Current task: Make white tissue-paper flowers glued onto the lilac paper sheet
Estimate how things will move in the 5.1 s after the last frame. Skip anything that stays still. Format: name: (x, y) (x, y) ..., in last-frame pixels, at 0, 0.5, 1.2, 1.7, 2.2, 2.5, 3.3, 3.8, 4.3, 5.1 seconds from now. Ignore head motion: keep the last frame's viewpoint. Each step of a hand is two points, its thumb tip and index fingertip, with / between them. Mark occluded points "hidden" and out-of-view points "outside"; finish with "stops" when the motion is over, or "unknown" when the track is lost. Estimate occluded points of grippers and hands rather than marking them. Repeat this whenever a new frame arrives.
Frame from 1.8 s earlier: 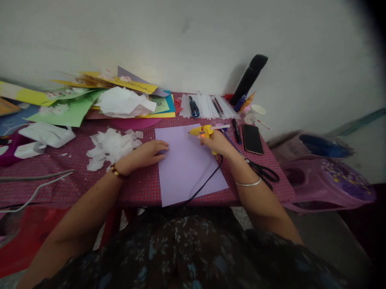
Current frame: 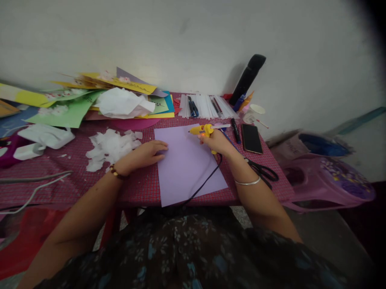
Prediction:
yellow hot glue gun: (204, 130) (202, 129) (196, 134) (200, 128) (201, 128) (198, 131) (196, 132) (209, 125) (208, 124) (203, 126)
right hand: (198, 136)/(199, 137) (197, 135)/(198, 140) (190, 140)/(189, 141) (193, 134)/(190, 138) (195, 132)/(194, 136) (191, 136)/(190, 139) (189, 137)/(189, 138) (202, 123)/(200, 128) (203, 122)/(198, 130) (200, 127)/(195, 133)

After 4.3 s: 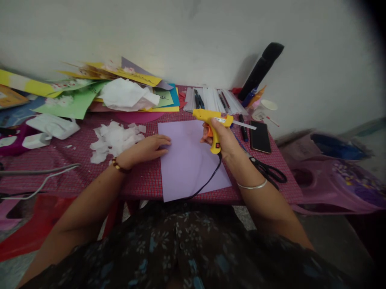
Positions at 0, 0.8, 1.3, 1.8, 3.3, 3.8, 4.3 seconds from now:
yellow hot glue gun: (215, 120) (209, 121) (213, 125) (212, 128) (221, 131) (202, 131) (145, 144)
left hand: (168, 151)/(173, 148) (167, 150)/(173, 148) (167, 150)/(172, 148) (166, 151)/(171, 147) (165, 151)/(171, 149) (198, 177)/(195, 170) (176, 190)/(169, 188)
right hand: (209, 117)/(204, 126) (206, 122)/(200, 129) (205, 129)/(204, 129) (204, 134)/(205, 137) (224, 124)/(214, 140) (204, 128)/(184, 134) (180, 172)/(169, 157)

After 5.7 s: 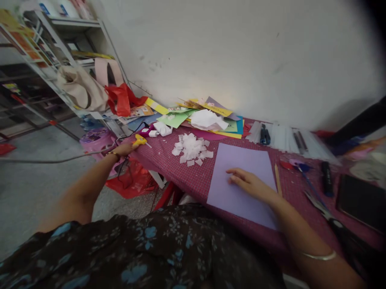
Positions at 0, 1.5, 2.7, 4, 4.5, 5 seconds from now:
small white tissue square: hidden hidden (223, 146) (242, 172) (242, 168) (245, 168)
small stack of white tissue squares: hidden hidden (216, 154) (230, 173) stops
left hand: (143, 144)/(136, 150) (173, 153)/(175, 147) (222, 145)/(220, 151) (239, 168)/(240, 170) (243, 167)/(243, 168) (241, 164)/(242, 165)
right hand: (231, 177)/(225, 174) (245, 174)/(243, 176) (241, 178)/(238, 178) (247, 178)/(246, 177) (246, 172)/(243, 171) (246, 168)/(249, 175)

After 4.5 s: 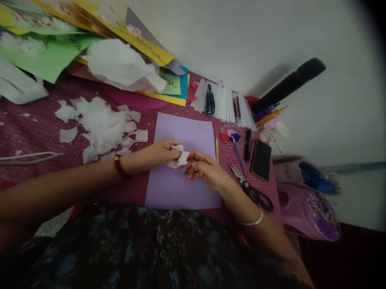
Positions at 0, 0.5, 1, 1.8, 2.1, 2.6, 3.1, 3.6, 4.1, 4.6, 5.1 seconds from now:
wooden craft stick: (217, 149) (217, 149) (217, 149) (217, 149) (217, 149) (217, 149) (217, 149) (218, 156) (228, 151) (280, 130) (221, 115)
small white tissue square: (183, 158) (187, 157) (190, 158) (196, 159) (192, 167) (194, 162) (187, 154) (183, 146) (176, 137) (193, 111) (193, 127)
left hand: (185, 158)/(184, 158) (183, 152)/(183, 151) (188, 163)/(188, 161) (184, 157)/(181, 157) (178, 156)/(178, 155) (182, 162)/(190, 153) (185, 155)/(180, 157) (180, 149)/(177, 151) (177, 143)/(173, 140) (189, 116)/(188, 116) (188, 125)/(189, 130)
right hand: (188, 165)/(185, 160) (187, 159)/(191, 163) (188, 163)/(190, 165) (200, 162)/(201, 164) (197, 169)/(198, 171) (197, 164)/(199, 165) (214, 152)/(213, 152) (218, 154)/(220, 156) (230, 148)/(225, 146) (265, 126)/(273, 122) (228, 112)/(223, 116)

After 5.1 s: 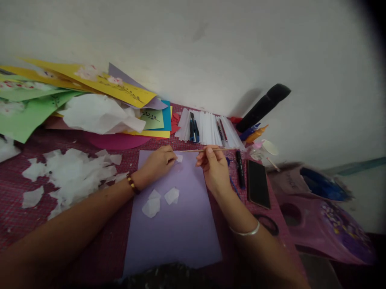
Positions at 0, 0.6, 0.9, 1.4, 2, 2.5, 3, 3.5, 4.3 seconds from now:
wooden craft stick: (202, 150) (200, 154) (200, 154) (198, 156) (198, 155) (198, 152) (189, 146) (204, 152) (196, 152)
right hand: (208, 147)/(205, 150) (206, 149)/(202, 153) (206, 150)/(202, 154) (200, 151)/(197, 156) (198, 151)/(197, 156) (197, 147)/(196, 153) (186, 146)/(187, 150) (200, 146)/(201, 152) (194, 147)/(194, 152)

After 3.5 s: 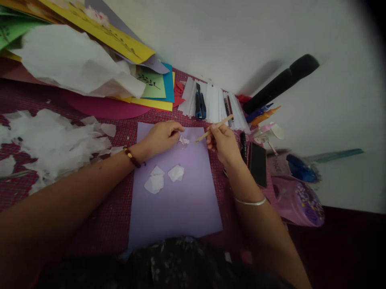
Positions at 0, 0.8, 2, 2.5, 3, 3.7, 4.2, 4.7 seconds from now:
wooden craft stick: (215, 128) (206, 128) (215, 129) (219, 129) (229, 127) (214, 129) (209, 129) (207, 130)
small white tissue square: (174, 173) (174, 173) (173, 172) (180, 142) (188, 141) stops
left hand: (177, 134)/(183, 134) (180, 139)/(185, 136) (170, 176)/(167, 174) (181, 140)/(180, 141) (184, 138)/(191, 133) (187, 138)/(193, 135) (182, 129)/(183, 132) (179, 140)/(180, 140)
right hand: (210, 121)/(209, 129) (201, 122)/(201, 128) (213, 124)/(210, 129) (218, 122)/(214, 129) (232, 120)/(218, 124) (211, 123)/(206, 129) (204, 123)/(203, 130) (203, 123)/(201, 131)

